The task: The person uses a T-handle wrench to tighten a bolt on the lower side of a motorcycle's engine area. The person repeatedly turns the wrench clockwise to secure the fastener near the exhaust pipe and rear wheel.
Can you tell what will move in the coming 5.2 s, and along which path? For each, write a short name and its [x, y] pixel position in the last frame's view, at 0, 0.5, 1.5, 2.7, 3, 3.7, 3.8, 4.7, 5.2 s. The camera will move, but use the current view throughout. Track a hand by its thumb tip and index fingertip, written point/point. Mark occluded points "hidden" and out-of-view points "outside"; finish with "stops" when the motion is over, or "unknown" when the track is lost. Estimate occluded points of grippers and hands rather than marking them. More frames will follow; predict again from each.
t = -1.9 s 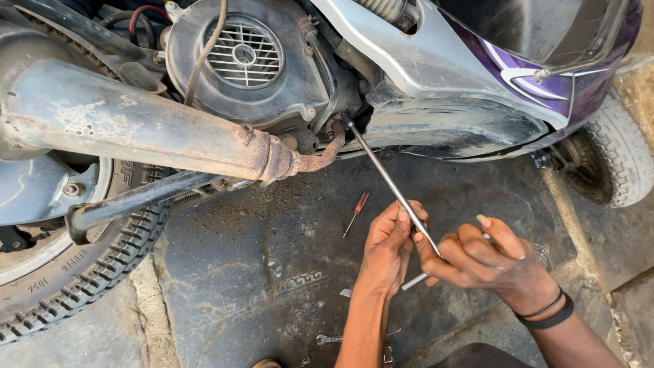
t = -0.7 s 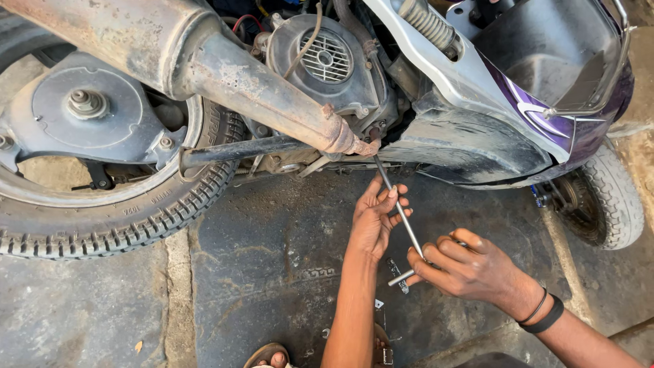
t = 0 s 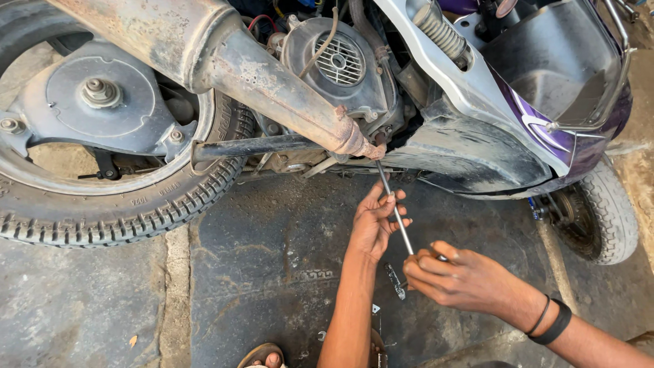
left hand: [396, 191]/[389, 165] [392, 194]/[396, 174] [386, 207]/[388, 187] [373, 258]/[382, 272] [372, 257]/[378, 274] [365, 252]/[398, 262] [379, 248]/[410, 262] [378, 233]/[396, 262] [380, 231]/[399, 255]
right hand: [416, 280]/[422, 270] [406, 276]/[408, 246] [393, 278]/[404, 246] [400, 273]/[399, 264] [398, 271]/[395, 264] [392, 272]/[404, 260] [397, 268]/[414, 251] [422, 279]/[415, 240] [431, 289]/[412, 236]

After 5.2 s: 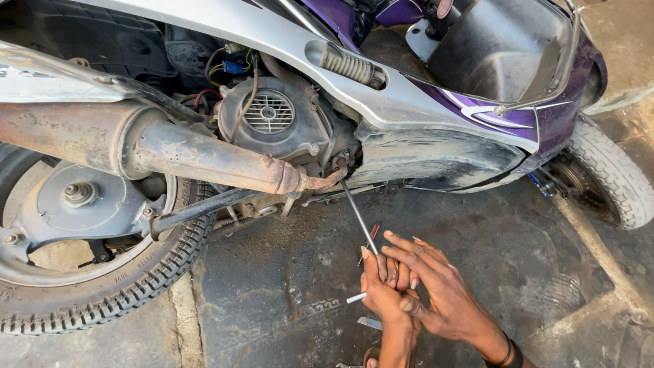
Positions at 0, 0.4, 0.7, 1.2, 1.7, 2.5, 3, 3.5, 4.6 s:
steel T-handle socket wrench: [366, 233] [365, 232] [366, 232] [365, 230] [365, 230] [381, 231] [381, 204] [387, 205] [385, 195]
left hand: [361, 252]/[382, 272] [362, 251]/[387, 255] [365, 249]/[385, 249] [364, 249]/[388, 271] [368, 249]/[390, 276] [397, 255]/[382, 230] [403, 233]/[390, 209] [418, 240]/[400, 216] [397, 236]/[398, 219]
right hand: [403, 302]/[387, 251] [409, 305]/[386, 249] [411, 306]/[386, 250] [412, 307]/[387, 250] [418, 306]/[389, 248] [413, 286]/[411, 273] [425, 253]/[413, 248] [429, 253]/[424, 247] [413, 233]/[415, 218]

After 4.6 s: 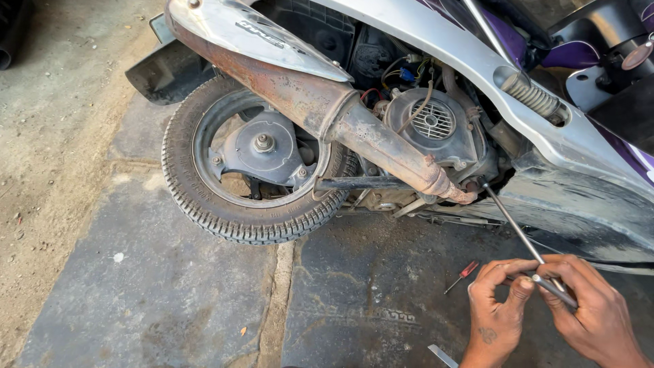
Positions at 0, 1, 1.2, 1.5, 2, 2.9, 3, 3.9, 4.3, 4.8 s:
left hand: [536, 278]/[535, 263] [554, 289]/[552, 276] [552, 289]/[556, 278] [544, 285]/[557, 279] [549, 288]/[560, 282] [524, 274]/[501, 251] [490, 262]/[513, 257] [481, 262]/[530, 261] [497, 280]/[518, 273] [501, 284]/[521, 307]
right hand: [535, 286]/[543, 271] [547, 294]/[536, 274] [543, 297]/[533, 284] [534, 306]/[526, 291] [527, 314]/[517, 291] [525, 286]/[542, 272] [520, 285]/[532, 274] [546, 278]/[572, 281] [516, 277]/[551, 296] [531, 279]/[554, 312]

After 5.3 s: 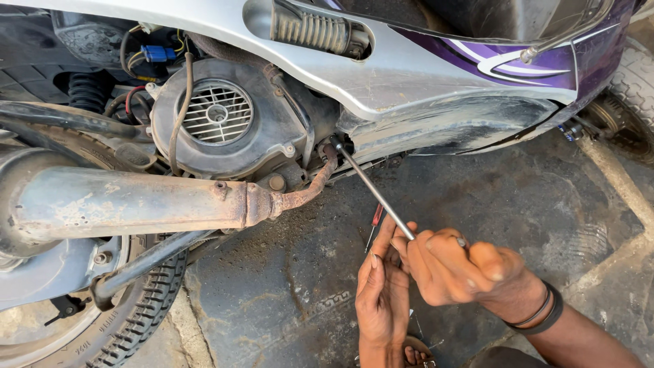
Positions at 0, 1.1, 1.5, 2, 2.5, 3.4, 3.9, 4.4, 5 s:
steel T-handle socket wrench: [384, 204] [379, 228] [372, 227] [359, 235] [363, 223] [358, 214] [356, 215] [356, 217] [359, 222]
left hand: [376, 258]/[395, 219] [371, 219]/[373, 192] [364, 213]/[368, 187] [350, 211]/[356, 187] [362, 228]/[370, 203] [367, 217]/[375, 205] [352, 175]/[371, 192] [344, 191]/[355, 212] [345, 192]/[357, 215]
right hand: [401, 243]/[444, 252] [395, 269]/[384, 263] [379, 277]/[383, 266] [361, 295]/[383, 299] [369, 264]/[399, 281] [366, 235]/[390, 255] [355, 233]/[375, 250] [380, 249]/[397, 275] [387, 247]/[397, 275]

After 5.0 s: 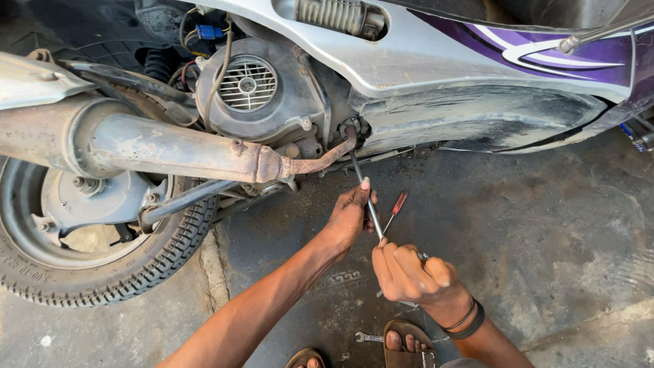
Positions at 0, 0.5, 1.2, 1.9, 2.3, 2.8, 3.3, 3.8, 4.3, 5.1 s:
steel T-handle socket wrench: [371, 210] [375, 212] [333, 263] [313, 299] [305, 301] [340, 318] [359, 331] [342, 308] [348, 306] [361, 280]
small red-handled screwdriver: [394, 212] [394, 212] [394, 212] [394, 212] [394, 212] [394, 212] [422, 250] [462, 312] [438, 314] hidden
small open-end spanner: [371, 337] [371, 337] [371, 337] [371, 337] [371, 337] [371, 337] [380, 341] [375, 308] [375, 294] hidden
shiny worn feeler gauge: [437, 282] [437, 282] [437, 282] [434, 269] [427, 258] [419, 244] [418, 247] [483, 300] [457, 297] [386, 268]
left hand: [364, 180]/[375, 204] [371, 182]/[379, 200] [333, 269]/[329, 276] [311, 312]/[305, 308] [306, 313]/[296, 315] [358, 334]/[350, 318] [369, 348]/[369, 333] [352, 312]/[355, 288] [368, 316]/[357, 300] [394, 264]/[375, 266]
right hand: [390, 236]/[397, 265] [391, 241]/[392, 260] [386, 293]/[394, 279] [423, 270]/[438, 260] [402, 231]/[389, 212] [413, 239]/[416, 229] [418, 243]/[417, 237] [472, 294]/[466, 287] [452, 296]/[442, 292] [395, 266]/[378, 258]

